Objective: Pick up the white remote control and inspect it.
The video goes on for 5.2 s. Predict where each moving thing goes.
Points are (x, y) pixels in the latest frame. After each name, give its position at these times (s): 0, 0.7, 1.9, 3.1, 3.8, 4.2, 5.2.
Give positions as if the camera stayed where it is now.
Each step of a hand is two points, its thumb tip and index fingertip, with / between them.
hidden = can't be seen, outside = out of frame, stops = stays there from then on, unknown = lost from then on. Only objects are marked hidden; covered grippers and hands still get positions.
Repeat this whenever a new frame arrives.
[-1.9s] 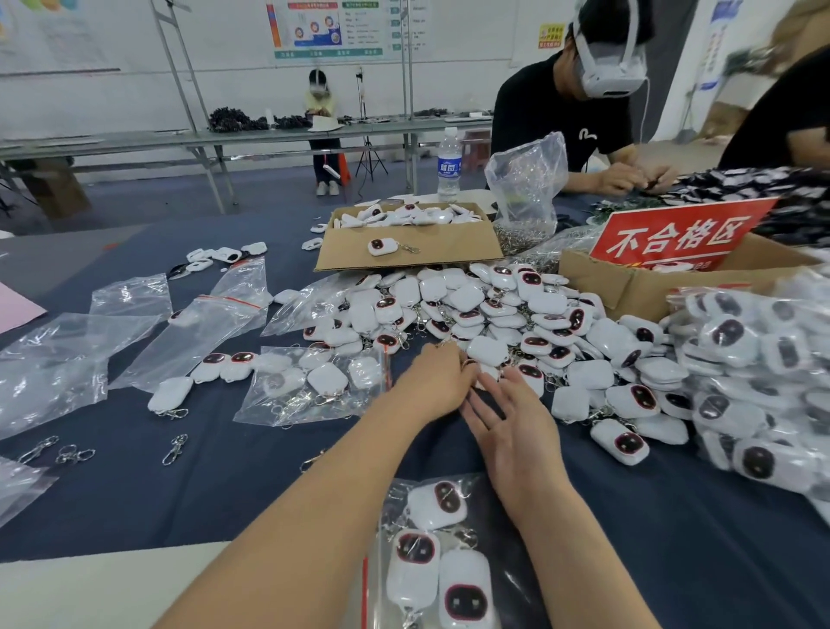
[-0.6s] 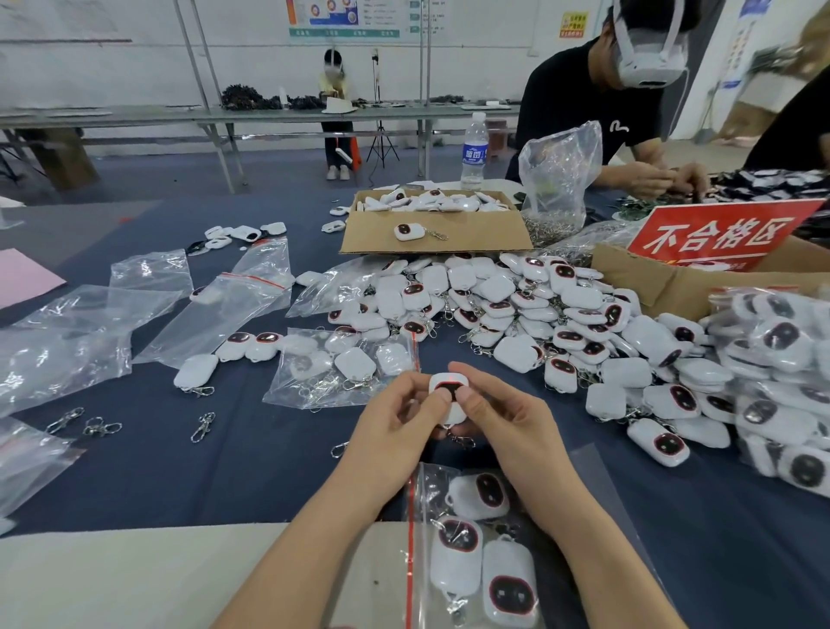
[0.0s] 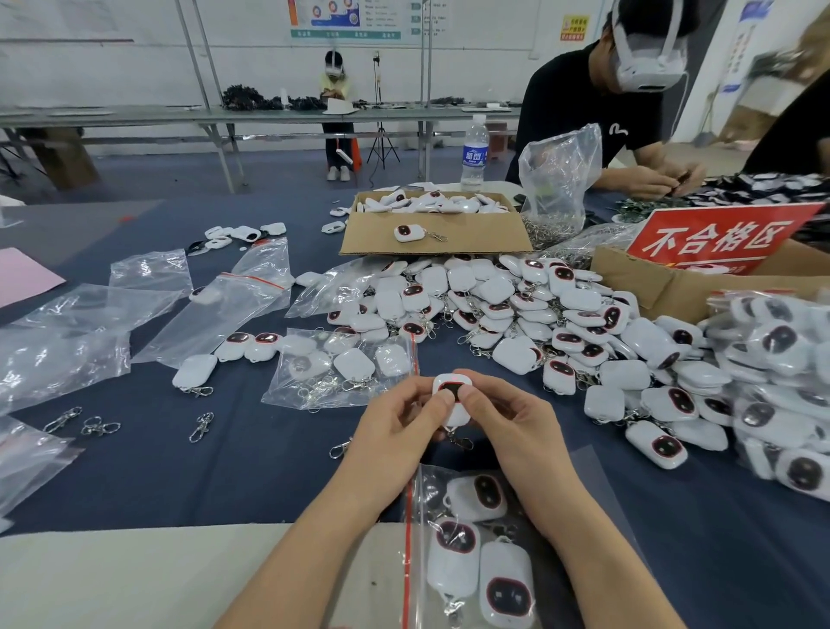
clear zip bag with red strip: (499, 545) (499, 545) (499, 545) (499, 545) (499, 545) (499, 545) (524, 555)
white keychain remote control: (453, 398) (451, 398) (448, 395) (437, 396) (443, 401) (409, 408) hidden
left hand: (450, 391)/(463, 383) (461, 408)/(464, 384) (433, 384)/(435, 361) (420, 387)/(426, 364) (442, 409)/(447, 366) (400, 408)/(405, 376) (434, 538)/(451, 507)
right hand: (462, 389)/(450, 376) (460, 392)/(452, 372) (453, 405)/(448, 377) (449, 397)/(442, 374) (460, 410)/(456, 377) (470, 403)/(452, 391) (420, 451)/(411, 438)

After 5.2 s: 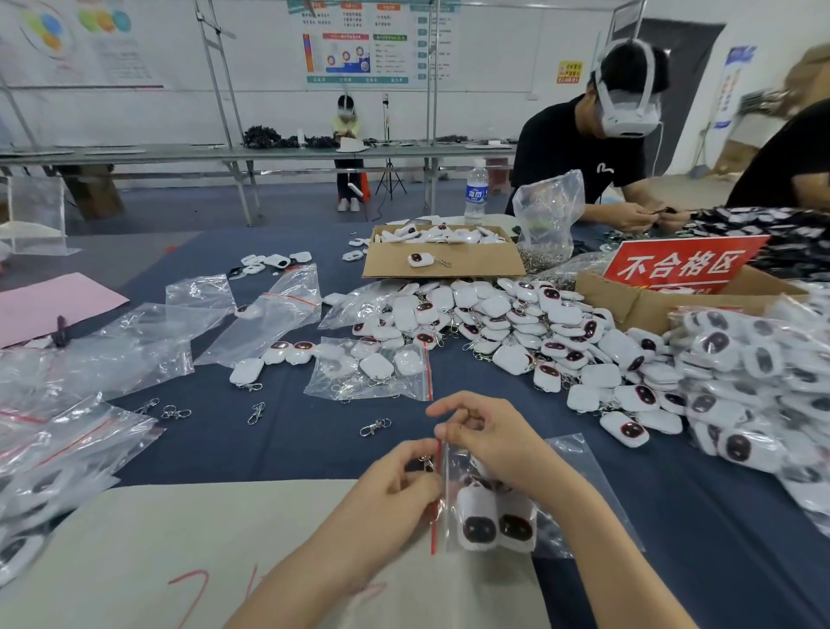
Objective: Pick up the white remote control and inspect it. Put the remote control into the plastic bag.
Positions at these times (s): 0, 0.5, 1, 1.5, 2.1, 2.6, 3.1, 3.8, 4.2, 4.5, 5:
clear zip bag with red strip: (512, 499) (497, 493) stops
white keychain remote control: (512, 359) (512, 359) (490, 367) (425, 373) (426, 373) (428, 377) (430, 377) stops
left hand: (444, 480)/(457, 462) (384, 394)/(403, 373) (401, 384)/(420, 370) (423, 372)/(432, 362) (427, 371)/(433, 368) (429, 376)/(435, 368) (436, 391)/(436, 371) (423, 383)/(433, 371) (430, 380)/(434, 362) (424, 385)/(419, 360) (426, 385)/(426, 373)
right hand: (432, 426)/(426, 413) (489, 375)/(493, 350) (486, 365)/(490, 356) (435, 365)/(419, 358) (434, 368)/(419, 357) (434, 368)/(422, 366) (435, 369)/(424, 365) (431, 378)/(427, 362) (437, 385)/(436, 371) (436, 384)/(427, 353) (445, 375)/(437, 354)

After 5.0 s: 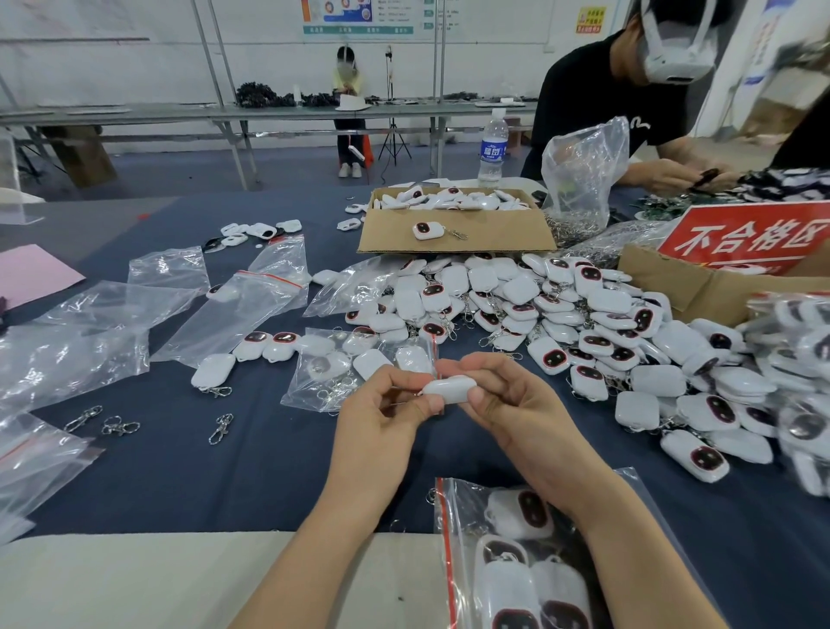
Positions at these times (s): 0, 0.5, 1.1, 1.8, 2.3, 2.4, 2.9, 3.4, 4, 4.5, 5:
clear zip bag with red strip: (536, 558) (536, 558) (549, 586) (559, 579) (552, 566) (530, 569) stops
white keychain remote control: (449, 389) (455, 385) (423, 535) (461, 510) hidden hidden hidden hidden hidden hidden hidden
white keychain remote control: (549, 355) (549, 355) (549, 355) (549, 355) (549, 355) (549, 355) (549, 355) (527, 361) (441, 387) stops
left hand: (438, 398)/(437, 384) (451, 392)/(457, 364) (400, 510)/(407, 509) (442, 497)/(434, 504) (422, 502)/(469, 522) (384, 475)/(431, 466) (395, 394)/(421, 377) (398, 388)/(422, 375) (434, 377)/(442, 375) stops
right hand: (464, 388)/(454, 362) (478, 363)/(460, 357) (449, 483)/(443, 481) (462, 455)/(458, 477) (460, 449)/(451, 471) (467, 430)/(453, 439) (532, 376)/(551, 360) (530, 370)/(532, 347) (451, 364)/(447, 332) (446, 370)/(437, 382) (444, 370)/(437, 385)

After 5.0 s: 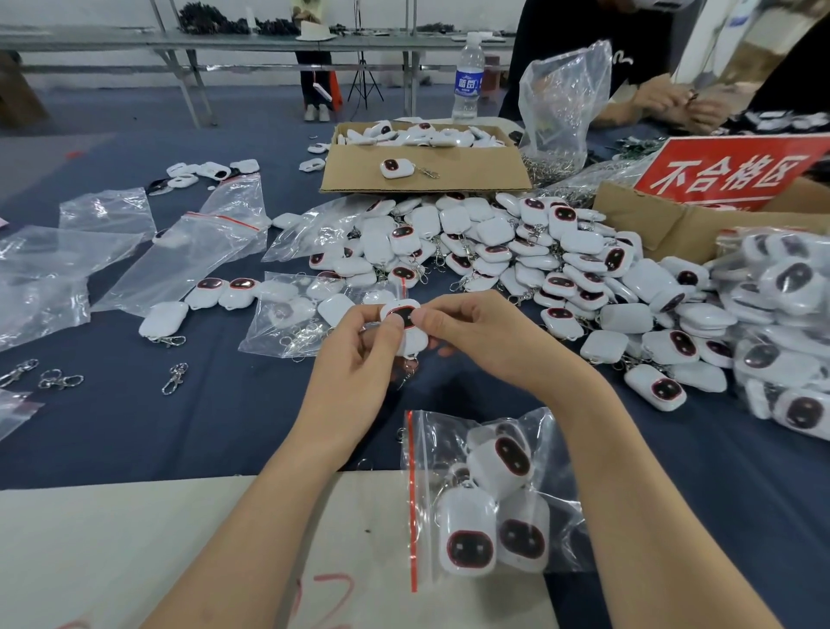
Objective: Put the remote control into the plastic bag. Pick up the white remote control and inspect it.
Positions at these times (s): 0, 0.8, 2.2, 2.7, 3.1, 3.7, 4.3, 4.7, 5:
white keychain remote control: (403, 327) (405, 328) (404, 319) (405, 330) (399, 313) (382, 486) (462, 457) hidden hidden
white keychain remote control: (562, 323) (562, 323) (562, 323) (562, 323) (562, 323) (562, 323) (562, 323) (542, 323) (527, 322)
left hand: (395, 314)/(407, 320) (395, 316)/(410, 318) (407, 329)/(416, 299) (401, 344)/(401, 335) (392, 312)/(416, 291) (366, 457)/(394, 461) (384, 512)/(465, 454) (315, 399)/(352, 340) (369, 338)/(394, 297)
right hand: (410, 309)/(402, 324) (412, 312)/(403, 328) (413, 311)/(402, 321) (415, 341)/(399, 314) (403, 324)/(406, 321) (418, 408)/(411, 416) (408, 396)/(400, 404) (523, 329)/(548, 289) (518, 317)/(517, 292)

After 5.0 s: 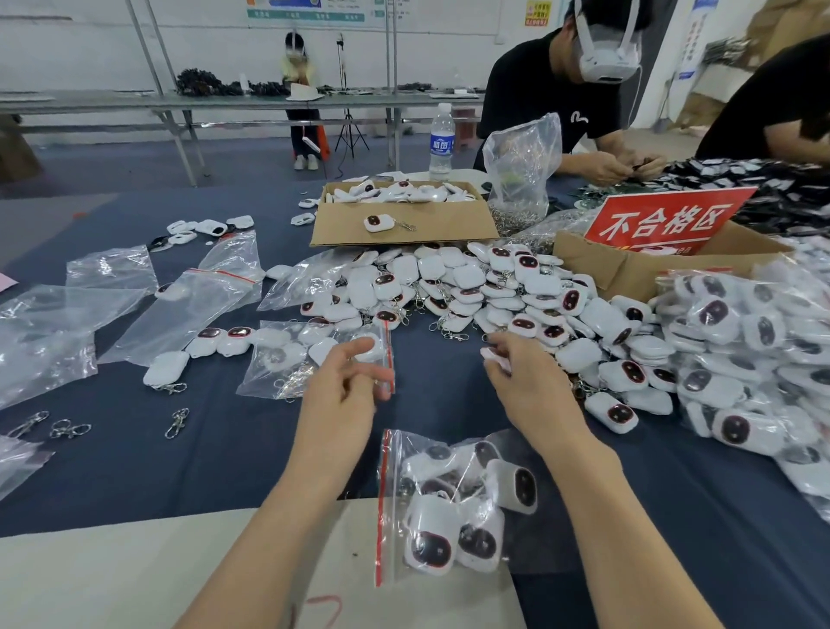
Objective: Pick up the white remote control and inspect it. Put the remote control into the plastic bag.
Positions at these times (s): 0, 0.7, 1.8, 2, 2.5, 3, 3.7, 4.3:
white keychain remote control: (497, 359) (399, 379) (396, 365) (396, 364) (382, 359) (382, 479) hidden hidden
white keychain remote control: (550, 379) (550, 379) (550, 379) (550, 379) (550, 379) (550, 379) (484, 370) (430, 363)
left hand: (356, 379)/(377, 343) (392, 370)/(400, 349) (386, 378)/(395, 362) (383, 377)/(393, 362) (395, 370)/(394, 347) (369, 472)/(389, 464) (320, 438)/(364, 409) (416, 371)/(418, 361)
right hand: (488, 354)/(487, 332) (406, 369)/(400, 354) (401, 373)/(397, 345) (401, 376)/(398, 346) (406, 360)/(402, 346) (381, 426)/(383, 436) (482, 353)/(481, 331) (436, 333)/(419, 312)

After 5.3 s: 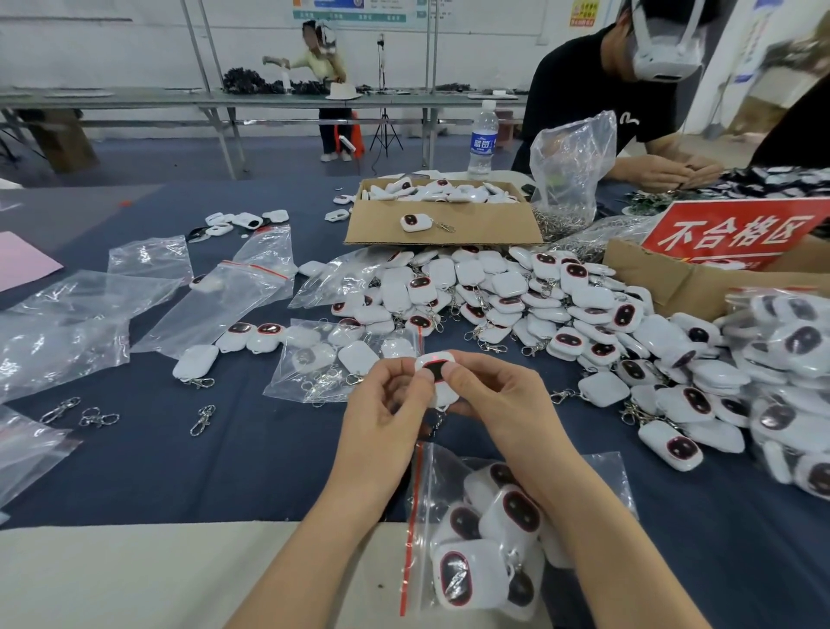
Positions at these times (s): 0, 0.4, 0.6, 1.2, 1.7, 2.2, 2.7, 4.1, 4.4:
white keychain remote control: (437, 377) (435, 375) (437, 373) (415, 376) (392, 377) (363, 372) (393, 392) (413, 491) (409, 459)
left hand: (428, 372)/(431, 367) (439, 385)/(430, 365) (440, 383)/(432, 362) (407, 387)/(413, 369) (411, 389)/(406, 367) (389, 392)/(386, 361) (375, 403)/(400, 381) (397, 516)/(404, 458) (398, 482)/(399, 433)
right hand: (445, 367)/(433, 355) (448, 370)/(438, 357) (450, 370)/(439, 356) (438, 383)/(436, 336) (429, 380)/(427, 349) (453, 357)/(439, 343) (424, 415)/(403, 412) (434, 422)/(417, 415) (433, 430)/(418, 421)

